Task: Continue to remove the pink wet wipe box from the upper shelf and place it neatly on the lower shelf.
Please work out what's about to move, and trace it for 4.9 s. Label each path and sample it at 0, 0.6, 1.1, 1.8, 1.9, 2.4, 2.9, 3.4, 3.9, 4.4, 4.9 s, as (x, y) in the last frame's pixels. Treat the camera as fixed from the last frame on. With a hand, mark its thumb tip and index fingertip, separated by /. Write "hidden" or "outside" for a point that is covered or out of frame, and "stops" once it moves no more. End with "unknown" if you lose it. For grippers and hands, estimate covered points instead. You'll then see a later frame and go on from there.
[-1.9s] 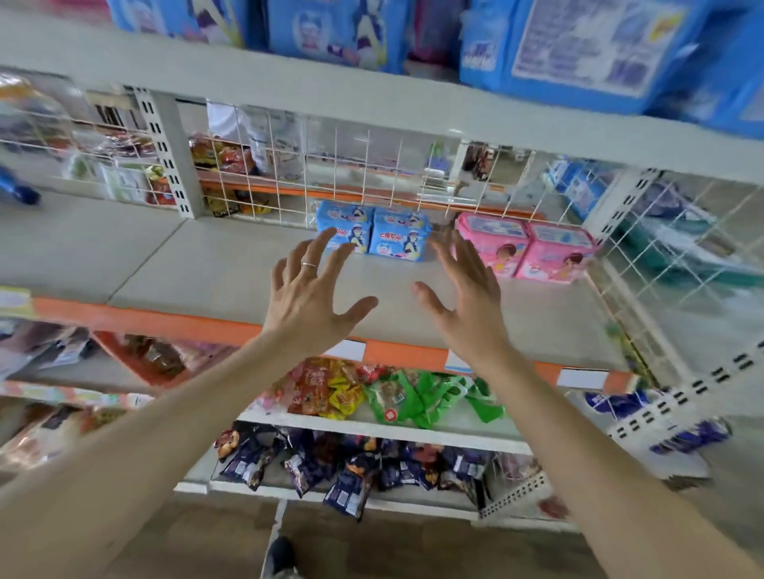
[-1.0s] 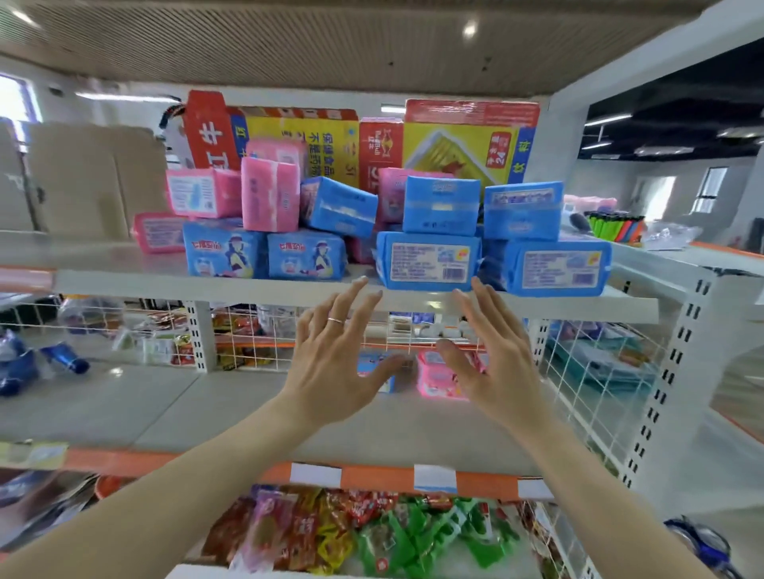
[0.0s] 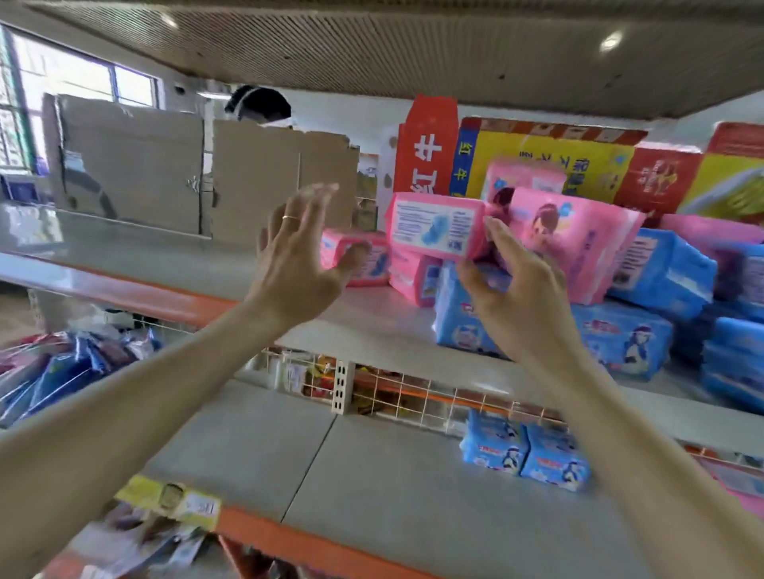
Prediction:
pink wet wipe pack: (436, 224) (433, 223) (421, 218) (434, 354) (447, 393) (491, 496) outside outside outside outside outside
left hand: (368, 239)/(333, 189) (410, 195)/(409, 193) (370, 243)/(351, 228) (393, 402)/(366, 329) (406, 435)/(370, 350) (454, 556)/(415, 453) outside outside outside/(600, 562) outside/(613, 534) outside/(679, 563)
right hand: (459, 262)/(480, 217) (452, 212)/(466, 196) (480, 249)/(496, 245) (530, 441)/(555, 371) (536, 488)/(551, 380) outside/(593, 492) outside outside outside outside outside

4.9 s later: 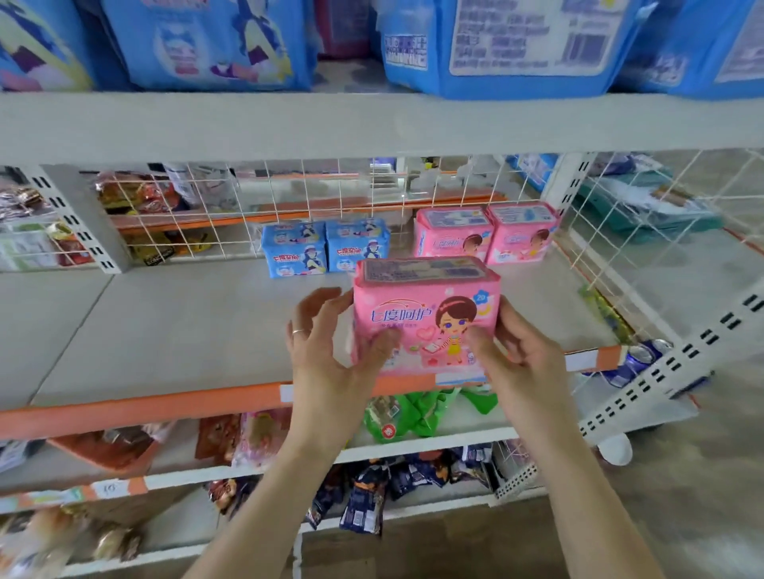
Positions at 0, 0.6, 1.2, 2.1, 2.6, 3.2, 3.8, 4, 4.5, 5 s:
pink wet wipe pack: (426, 315) (541, 316) (529, 280) (542, 261) (538, 256) (534, 251) (539, 249) stops
left hand: (399, 333)/(372, 302) (529, 337)/(493, 299) (508, 303)/(487, 259) (525, 283)/(502, 248) (521, 276)/(496, 243) (515, 274)/(501, 246) (460, 281)/(451, 234) (456, 282)/(451, 233) (460, 287)/(444, 238) (464, 302)/(438, 250)
right hand: (468, 331)/(470, 292) (581, 332)/(584, 293) (574, 293)/(571, 262) (560, 273)/(563, 254) (555, 269)/(558, 249) (550, 269)/(557, 246) (520, 286)/(523, 238) (522, 291)/(526, 234) (493, 271)/(517, 214) (477, 290)/(488, 240)

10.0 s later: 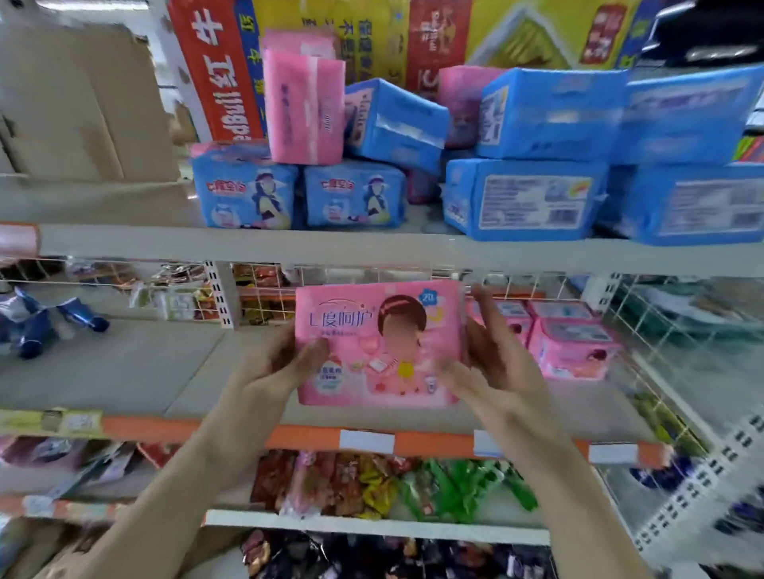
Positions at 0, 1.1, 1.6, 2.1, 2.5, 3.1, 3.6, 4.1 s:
pink wet wipe pack: (380, 344) (522, 392) (478, 356) (477, 361) (493, 354) (503, 347) (509, 343) (514, 343)
left hand: (331, 344)/(348, 327) (472, 382)/(475, 383) (445, 348)/(437, 346) (450, 353)/(438, 356) (473, 349)/(460, 347) (482, 356)/(470, 348) (500, 360)/(474, 324) (513, 355)/(495, 329)
right hand: (435, 362)/(464, 284) (548, 380)/(546, 386) (517, 352)/(511, 358) (514, 351)/(517, 365) (511, 376)/(525, 363) (527, 359)/(534, 359) (560, 356)/(598, 331) (577, 362)/(573, 332)

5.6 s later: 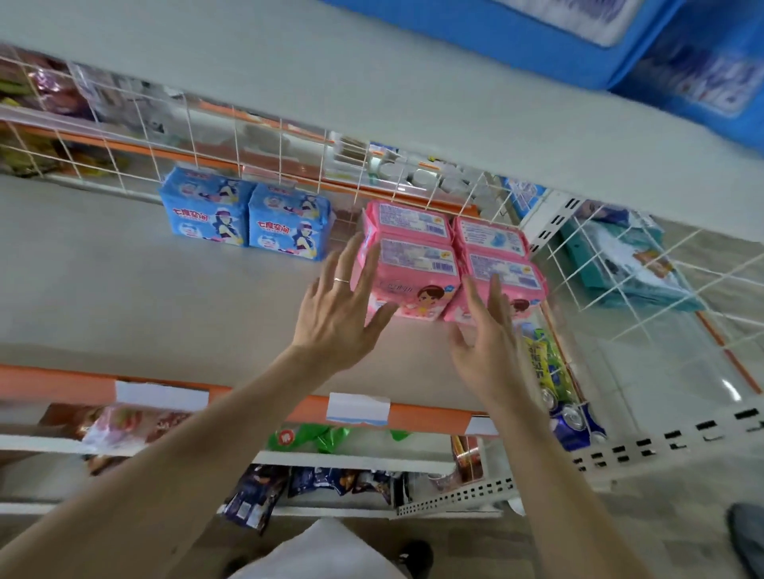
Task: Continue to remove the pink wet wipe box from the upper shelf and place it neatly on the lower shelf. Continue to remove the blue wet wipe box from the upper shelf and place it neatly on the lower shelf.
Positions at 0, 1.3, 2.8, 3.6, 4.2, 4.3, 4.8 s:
pink wet wipe pack: hidden hidden hidden hidden (435, 513) (482, 545) outside
left hand: (394, 298)/(371, 241) (591, 541)/(539, 399) unknown
right hand: (445, 322)/(472, 269) (646, 521)/(685, 398) unknown

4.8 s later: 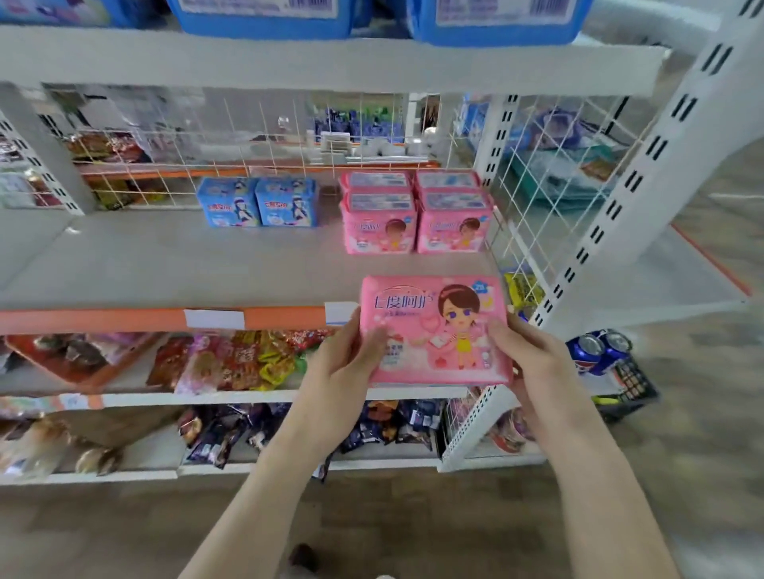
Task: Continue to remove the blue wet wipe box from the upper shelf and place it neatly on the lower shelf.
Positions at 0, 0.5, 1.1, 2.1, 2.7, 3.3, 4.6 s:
pink wet wipe pack: (433, 330) (388, 291) (385, 273) (466, 255) (465, 238) (462, 234) (409, 222)
left hand: (383, 325)/(403, 310) (344, 294)/(356, 267) (349, 283)/(358, 247) (446, 278)/(433, 246) (445, 262)/(426, 242) (439, 260)/(420, 237) (273, 301)/(253, 267)
right hand: (478, 321)/(465, 321) (435, 288)/(421, 268) (434, 278)/(422, 268) (480, 267)/(488, 254) (472, 254)/(489, 238) (473, 252)/(482, 249) (305, 279)/(335, 235)

